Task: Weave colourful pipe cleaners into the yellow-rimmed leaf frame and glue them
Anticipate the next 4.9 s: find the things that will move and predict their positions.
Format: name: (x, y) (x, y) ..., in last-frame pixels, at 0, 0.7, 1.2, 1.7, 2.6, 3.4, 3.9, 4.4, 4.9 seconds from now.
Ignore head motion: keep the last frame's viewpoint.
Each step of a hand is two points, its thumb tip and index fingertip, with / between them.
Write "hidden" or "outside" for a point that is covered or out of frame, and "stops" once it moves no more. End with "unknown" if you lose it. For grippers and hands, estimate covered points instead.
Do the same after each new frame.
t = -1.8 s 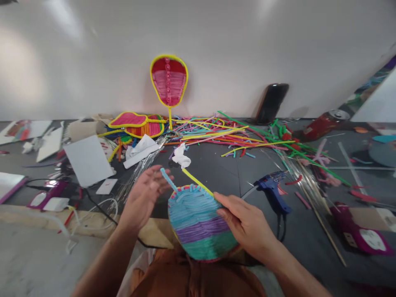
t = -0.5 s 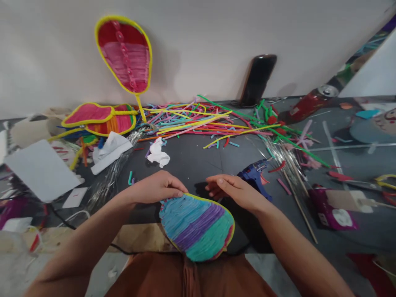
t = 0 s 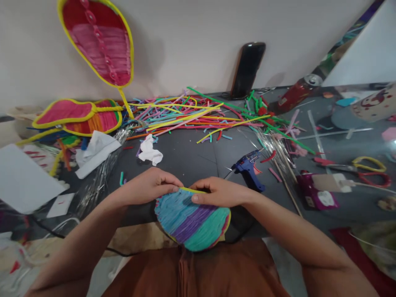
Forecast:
blue, purple and green woven leaf with yellow rim: (193, 219) (181, 196) (184, 206) (187, 207) (186, 207) (186, 207) (187, 205) (189, 209) (196, 204)
blue hot glue gun: (247, 168) (247, 168) (247, 168) (247, 168) (247, 168) (252, 170) (281, 177) (305, 216) (253, 210)
left hand: (179, 189)/(185, 192) (149, 238)/(167, 232) (167, 245)/(180, 242) (167, 241)/(168, 237) (162, 241)/(168, 233) (157, 240)/(167, 231) (158, 238)/(167, 231) (168, 249)/(176, 241) (185, 248)/(192, 240)
right hand: (192, 199)/(189, 201) (216, 197)/(203, 202) (212, 233)/(205, 220) (189, 235)/(185, 232) (182, 234)/(184, 232) (255, 185)/(258, 171) (277, 195)/(289, 182) (283, 223)/(286, 210) (241, 231)/(238, 219)

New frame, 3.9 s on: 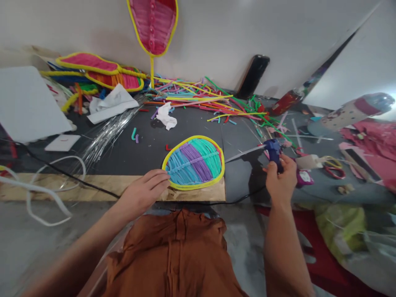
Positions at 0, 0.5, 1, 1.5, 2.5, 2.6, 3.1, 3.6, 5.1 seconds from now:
blue, purple and green woven leaf with yellow rim: (193, 163) (196, 164) (202, 162) (203, 163) (203, 160) (203, 161) (202, 158) stops
blue hot glue gun: (273, 152) (293, 168) (255, 163) (256, 164) (254, 187) (250, 185) (265, 184) (271, 187) (233, 196)
left hand: (162, 187)/(170, 184) (172, 195)/(179, 192) (188, 197)/(194, 194) (188, 196)/(194, 194) (192, 193)/(195, 191) (192, 193)/(195, 191) (192, 191)/(194, 188) (192, 190)/(195, 188) (194, 194)/(196, 192)
right hand: (270, 163)/(279, 155) (279, 168)/(279, 165) (246, 171)/(242, 168) (244, 172)/(242, 170) (244, 193)/(236, 188) (240, 194)/(232, 194) (257, 192)/(250, 186) (266, 193)/(253, 188) (232, 206)/(236, 215)

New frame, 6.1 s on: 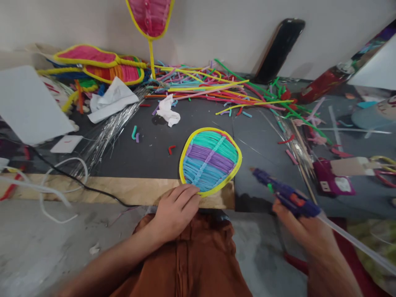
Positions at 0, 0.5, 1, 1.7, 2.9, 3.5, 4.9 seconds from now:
blue hot glue gun: (290, 197) (272, 169) (270, 173) stops
left hand: (195, 201)/(198, 198) (194, 200)/(197, 198) (193, 200)/(199, 197) (190, 201)/(191, 194) (188, 197)/(189, 195) (187, 197)/(189, 193) (189, 199)/(189, 196)
right hand: (274, 202)/(273, 195) (276, 182)/(281, 168) (227, 192)/(222, 187) (207, 193)/(206, 193) (233, 201)/(222, 193) (212, 202)/(204, 197) (204, 197)/(201, 194)

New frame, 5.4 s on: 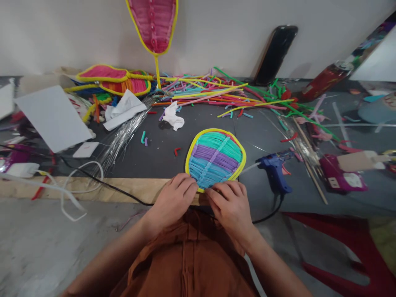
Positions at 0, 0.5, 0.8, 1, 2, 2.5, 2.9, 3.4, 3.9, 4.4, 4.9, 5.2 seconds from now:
blue hot glue gun: (274, 169) (274, 169) (274, 169) (274, 169) (275, 167) (274, 160) (320, 175) (263, 191) stops
right hand: (209, 194)/(206, 192) (202, 190)/(201, 189) (201, 190)/(201, 189) (201, 190)/(201, 189) (275, 178)/(284, 165) (272, 167)/(282, 154) (309, 184)/(308, 171) (259, 194)/(252, 199) (257, 192)/(252, 201) (256, 196)/(254, 212) (255, 193)/(253, 203) (255, 194)/(252, 185)

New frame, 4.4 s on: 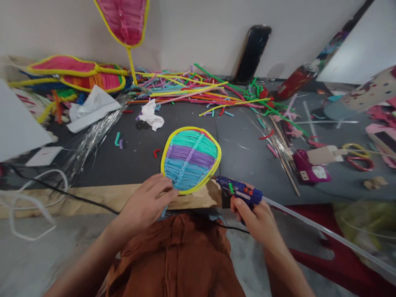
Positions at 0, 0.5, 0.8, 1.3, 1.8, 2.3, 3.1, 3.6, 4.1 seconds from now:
blue hot glue gun: (241, 192) (242, 189) (241, 189) (241, 189) (241, 189) (269, 176) (264, 159) stops
right hand: (235, 196)/(235, 212) (235, 193)/(234, 203) (234, 195)/(233, 185) (235, 194)/(236, 183) (235, 194)/(235, 184) (256, 181)/(264, 166) (212, 175)/(208, 170) (210, 171)/(208, 172) (207, 175)/(205, 171)

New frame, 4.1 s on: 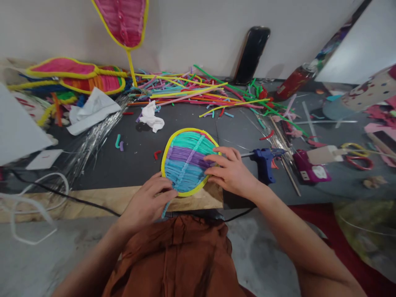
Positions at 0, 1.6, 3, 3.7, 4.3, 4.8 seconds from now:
blue hot glue gun: (265, 160) (237, 199) hidden (273, 165) stops
right hand: (209, 176)/(206, 172) (237, 209)/(231, 201) unknown

